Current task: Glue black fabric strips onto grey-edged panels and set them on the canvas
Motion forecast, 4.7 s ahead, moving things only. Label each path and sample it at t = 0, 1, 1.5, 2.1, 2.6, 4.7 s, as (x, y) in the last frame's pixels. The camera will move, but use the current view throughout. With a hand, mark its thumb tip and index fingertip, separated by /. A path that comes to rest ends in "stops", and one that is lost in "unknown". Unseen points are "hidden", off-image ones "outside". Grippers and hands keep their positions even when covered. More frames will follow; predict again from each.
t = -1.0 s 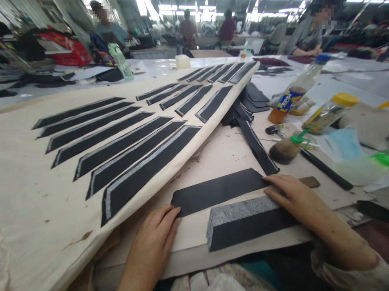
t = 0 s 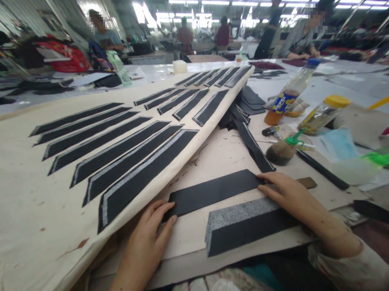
brown glue bottle with green nozzle: (281, 152) (295, 152) (301, 152) (322, 189) (323, 192) hidden
left hand: (173, 216)/(175, 205) (198, 209)/(201, 202) (199, 210)/(202, 202) (204, 209)/(205, 201) (204, 210)/(205, 201) unknown

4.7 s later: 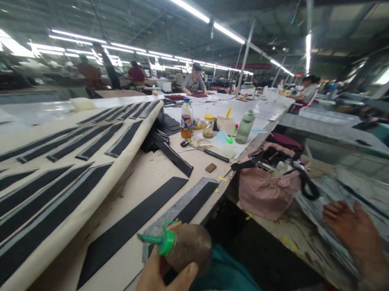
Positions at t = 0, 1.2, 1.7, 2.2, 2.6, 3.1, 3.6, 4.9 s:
brown glue bottle with green nozzle: hidden (223, 185) (218, 177) (200, 191) (181, 207) (182, 209) hidden (202, 183)

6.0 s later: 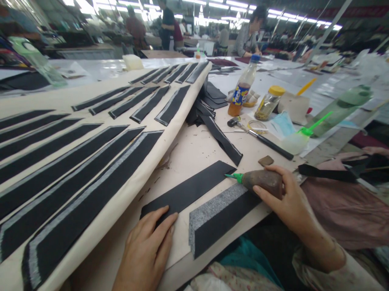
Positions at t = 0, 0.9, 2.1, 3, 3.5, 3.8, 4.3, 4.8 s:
brown glue bottle with green nozzle: (262, 182) (258, 176) (252, 169) (239, 172) (248, 172) (225, 184) (228, 180) (236, 174)
right hand: (257, 185)/(266, 168) (253, 179)/(262, 163) (247, 171)/(256, 156) (233, 175)/(243, 159) (241, 175)/(252, 159) (222, 188)/(230, 169) (224, 183)/(233, 164) (230, 177)/(240, 160)

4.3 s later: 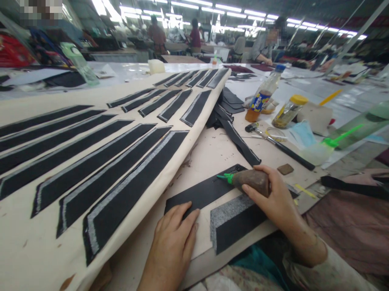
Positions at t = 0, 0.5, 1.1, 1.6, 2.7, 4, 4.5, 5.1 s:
brown glue bottle with green nozzle: (250, 182) (257, 177) (260, 177) (257, 183) (242, 189) (242, 188) (241, 187) (247, 185)
left hand: (192, 227)/(199, 212) (192, 226)/(199, 213) (192, 226)/(199, 212) (193, 227)/(199, 213) (186, 235)/(191, 216) unknown
right hand: (246, 184)/(255, 168) (252, 180)/(262, 164) (254, 180)/(265, 164) (248, 187)/(258, 170) (238, 194)/(247, 175) (235, 193)/(245, 173) (234, 190)/(245, 172) (239, 188)/(250, 170)

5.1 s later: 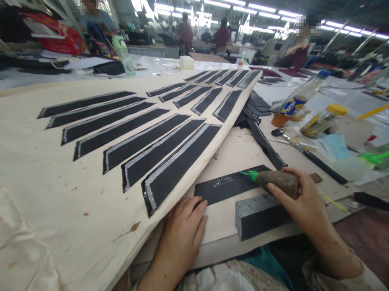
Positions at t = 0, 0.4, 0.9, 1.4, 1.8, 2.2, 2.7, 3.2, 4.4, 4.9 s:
brown glue bottle with green nozzle: (277, 183) (251, 187) (249, 187) (236, 190) (230, 192) (233, 194) (237, 196) (238, 195) (238, 194) (232, 198)
left hand: (202, 216)/(208, 203) (203, 217)/(209, 204) (204, 217)/(210, 205) (203, 218)/(210, 207) (204, 218)/(209, 207) (204, 218)/(210, 207) (203, 218)/(210, 207) (203, 218)/(209, 207) (203, 222)/(208, 208) (202, 231)/(207, 219)
right hand: (269, 184)/(281, 169) (248, 191)/(257, 173) (242, 191)/(251, 173) (232, 194)/(240, 174) (227, 197)/(234, 176) (231, 199)/(237, 178) (234, 201)/(241, 180) (235, 199)/(242, 178) (235, 198)/(242, 177) (229, 206)/(234, 182)

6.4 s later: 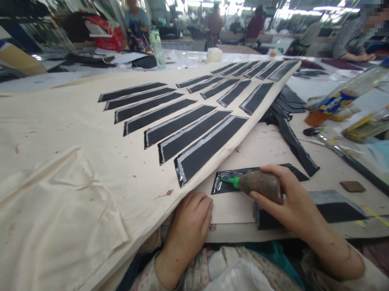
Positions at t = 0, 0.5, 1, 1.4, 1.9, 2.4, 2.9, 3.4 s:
brown glue bottle with green nozzle: (260, 185) (257, 187) (262, 191) (275, 174) outside (348, 179) stops
left hand: (209, 207)/(215, 207) (209, 207)/(215, 206) (209, 207)/(214, 206) (210, 208)/(213, 202) (228, 219)/(232, 207) (254, 210)/(257, 198) (263, 207)/(258, 193) (264, 208)/(257, 192)
right hand: (255, 193)/(261, 172) (253, 194)/(258, 172) (257, 198)/(261, 176) (273, 179)/(280, 161) outside (349, 175)/(357, 167) (347, 177)/(357, 166) (345, 178)/(357, 167)

